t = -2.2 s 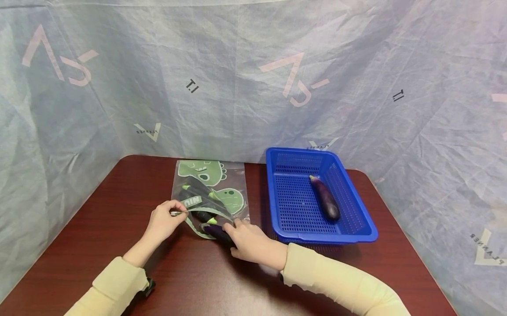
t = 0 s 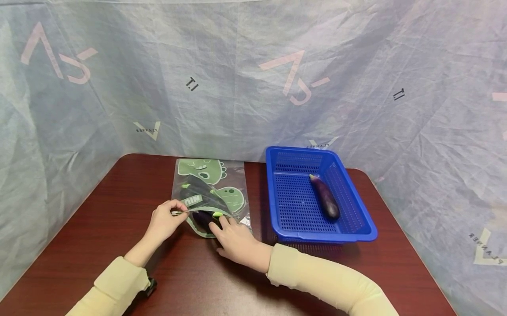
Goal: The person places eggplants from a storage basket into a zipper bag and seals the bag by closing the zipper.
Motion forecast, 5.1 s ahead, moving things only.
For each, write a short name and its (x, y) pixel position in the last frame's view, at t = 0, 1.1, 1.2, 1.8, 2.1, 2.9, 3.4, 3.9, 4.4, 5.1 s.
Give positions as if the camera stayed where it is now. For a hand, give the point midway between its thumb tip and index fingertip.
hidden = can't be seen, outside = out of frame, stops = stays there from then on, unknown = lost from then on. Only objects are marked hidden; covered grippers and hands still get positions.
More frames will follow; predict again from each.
dark purple eggplant: (211, 225) (212, 225) (211, 225) (206, 219) (204, 217) (205, 218) (204, 217) (200, 214) (197, 209) (197, 209)
right hand: (216, 238) (225, 243) (224, 242) (215, 235) (213, 232) (219, 240) (220, 235) (213, 229) (211, 228) (216, 238)

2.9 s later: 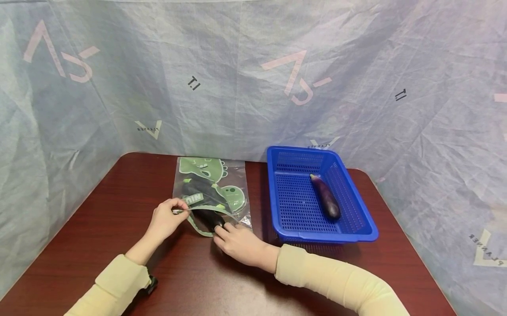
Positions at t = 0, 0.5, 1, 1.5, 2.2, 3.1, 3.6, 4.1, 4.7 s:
dark purple eggplant: (206, 217) (205, 216) (201, 213) (198, 208) stops
right hand: (220, 239) (221, 235) (215, 228) (212, 227) (217, 237) (236, 218) (251, 202) (268, 186) (283, 176)

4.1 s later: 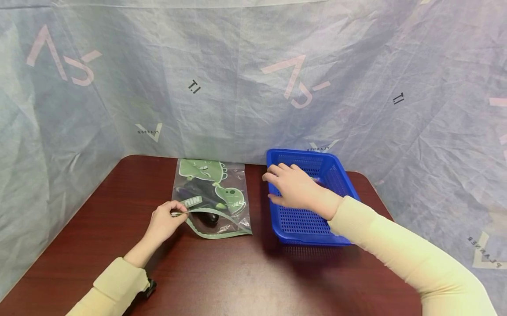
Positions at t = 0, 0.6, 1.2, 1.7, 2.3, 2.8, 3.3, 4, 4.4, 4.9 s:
right hand: (267, 188) (283, 179) (298, 177) (310, 178) (321, 186) (323, 190) (323, 193) (321, 192) stops

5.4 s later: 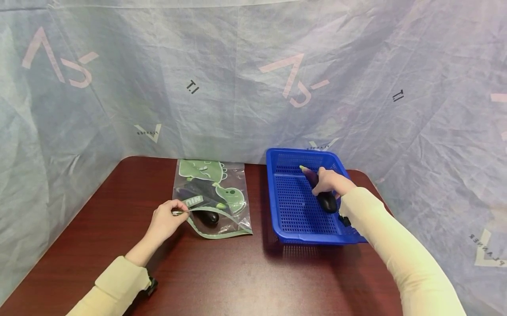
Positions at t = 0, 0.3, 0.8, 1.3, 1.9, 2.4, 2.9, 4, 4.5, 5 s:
purple eggplant with pale neck: (320, 189) (321, 187) (321, 181) (318, 176) (310, 168) (301, 165) (291, 167) (253, 187) (243, 202) (236, 218)
right hand: (318, 183) (318, 181) (318, 176) (314, 171) (306, 164) (297, 163) (288, 165) (258, 190) (248, 206) (242, 222)

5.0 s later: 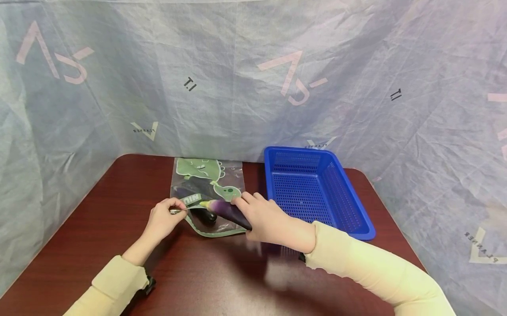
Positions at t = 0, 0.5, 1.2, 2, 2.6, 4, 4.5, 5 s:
purple eggplant with pale neck: (235, 216) (229, 223) (223, 229) (215, 231) (210, 227) (212, 229) (211, 228) (206, 224)
right hand: (241, 220) (235, 228) (229, 230) (221, 238) (213, 232) (224, 250) (222, 247) (215, 239)

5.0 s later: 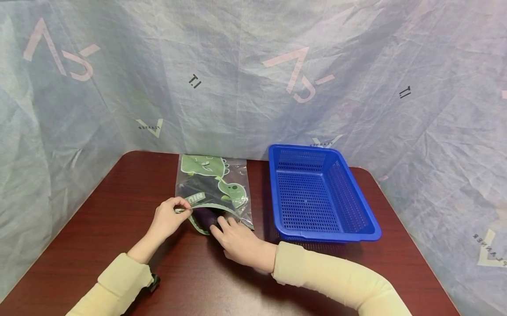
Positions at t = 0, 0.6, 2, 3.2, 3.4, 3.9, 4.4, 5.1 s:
purple eggplant with pale neck: (210, 221) (207, 217) (207, 217) (198, 209) (198, 209) (197, 208) hidden hidden
left hand: (190, 211) (190, 211) (190, 211) (189, 211) (189, 211) (187, 212) (183, 214) (177, 213)
right hand: (219, 237) (215, 230) (216, 237) (207, 220) (207, 217) (208, 222) (193, 228) (173, 219)

